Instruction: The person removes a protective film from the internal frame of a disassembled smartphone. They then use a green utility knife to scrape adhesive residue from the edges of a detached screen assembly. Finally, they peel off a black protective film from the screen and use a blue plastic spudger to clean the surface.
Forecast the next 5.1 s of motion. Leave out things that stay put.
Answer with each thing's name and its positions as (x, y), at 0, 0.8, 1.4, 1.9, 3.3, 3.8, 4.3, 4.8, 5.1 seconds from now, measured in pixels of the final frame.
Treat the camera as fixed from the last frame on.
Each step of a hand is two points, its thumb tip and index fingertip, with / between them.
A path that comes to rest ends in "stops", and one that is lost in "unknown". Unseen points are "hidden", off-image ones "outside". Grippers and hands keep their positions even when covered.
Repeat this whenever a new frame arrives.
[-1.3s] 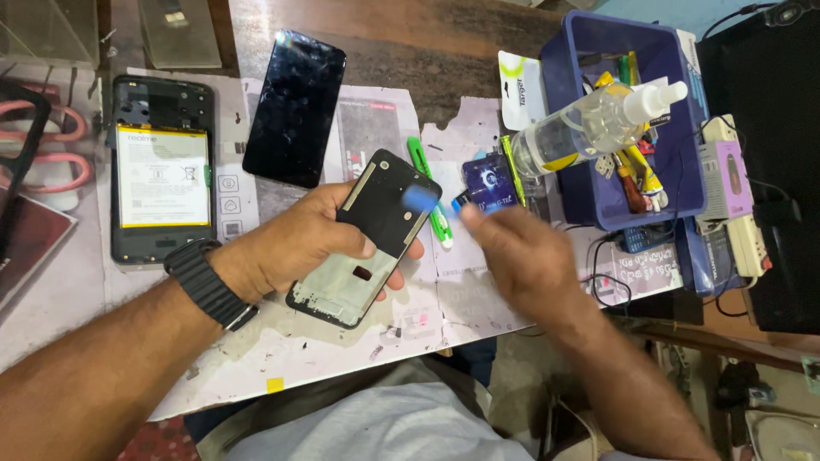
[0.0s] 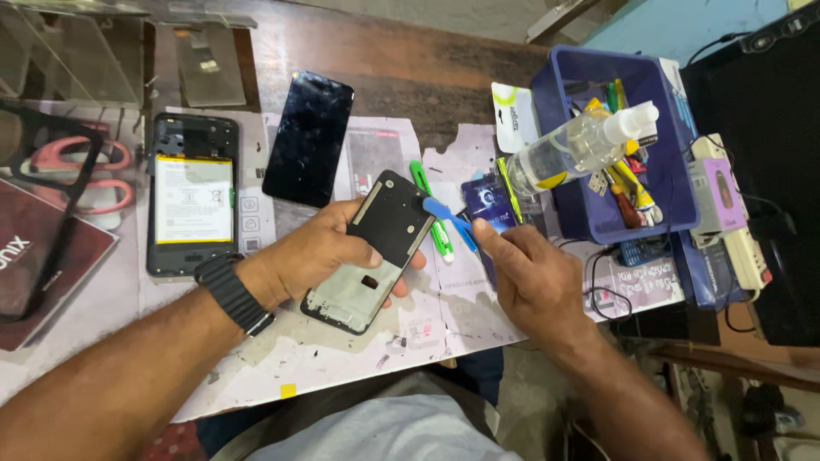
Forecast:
black and silver phone frame: (370, 251) (381, 255) (379, 257) (375, 254) (398, 267) (392, 275) (385, 271) (397, 269) (399, 267)
blue plastic cleaning brush: (461, 224) (504, 207) (466, 226) (442, 215) (490, 230) (457, 224) (472, 223) (455, 213) (446, 212)
left hand: (374, 263)/(415, 226) (377, 270)/(425, 241) (375, 271)/(432, 199) (375, 266)/(428, 197) (414, 275)/(449, 198) (406, 280)/(439, 202) (406, 275)/(436, 198) (412, 271)/(443, 195) (413, 269)/(440, 194)
right hand: (496, 248)/(475, 221) (516, 237)/(513, 204) (490, 244)/(477, 218) (474, 231)/(458, 207) (506, 239)/(505, 216) (489, 232)/(487, 211) (492, 228)/(485, 210) (483, 222)/(480, 205) (480, 219)/(474, 202)

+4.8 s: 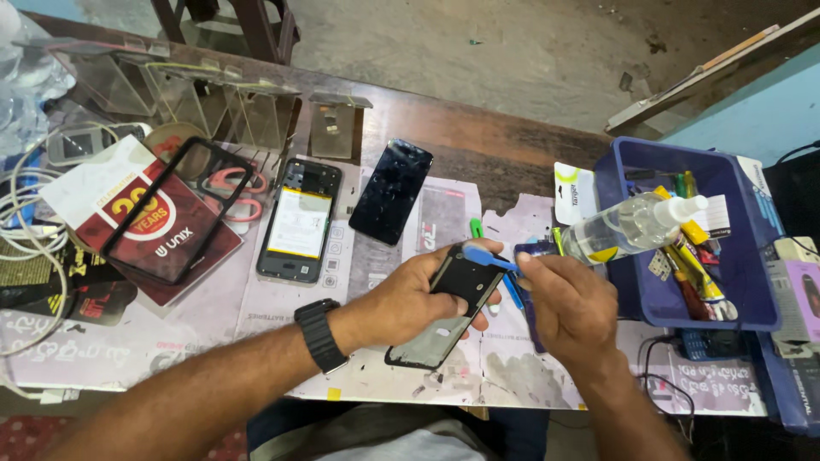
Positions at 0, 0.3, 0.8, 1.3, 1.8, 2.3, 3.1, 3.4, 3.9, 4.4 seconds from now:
black and silver phone frame: (446, 306) (448, 305) (437, 303) (435, 312) (433, 314) (437, 292) (425, 270) (426, 273) (435, 295) (412, 293)
blue plastic cleaning brush: (505, 265) (497, 263) (518, 268) (491, 269) (491, 275) (451, 303) (436, 352) (455, 354) (491, 319) (565, 275)
left hand: (459, 310)/(497, 248) (461, 309)/(495, 247) (456, 308)/(489, 244) (427, 254)/(487, 258) (414, 239)/(487, 258) (416, 221)/(487, 236) (419, 209)/(468, 206) (416, 209)/(466, 208) (433, 235)/(480, 237) (415, 262)/(441, 256)
right hand: (531, 279)/(528, 261) (529, 276)/(523, 258) (536, 273)/(531, 256) (521, 279)/(511, 261) (509, 293)/(496, 282) (487, 312)/(474, 298) (466, 361)/(450, 341) (489, 356)/(473, 340) (524, 314)/(513, 307) (566, 294)/(569, 277)

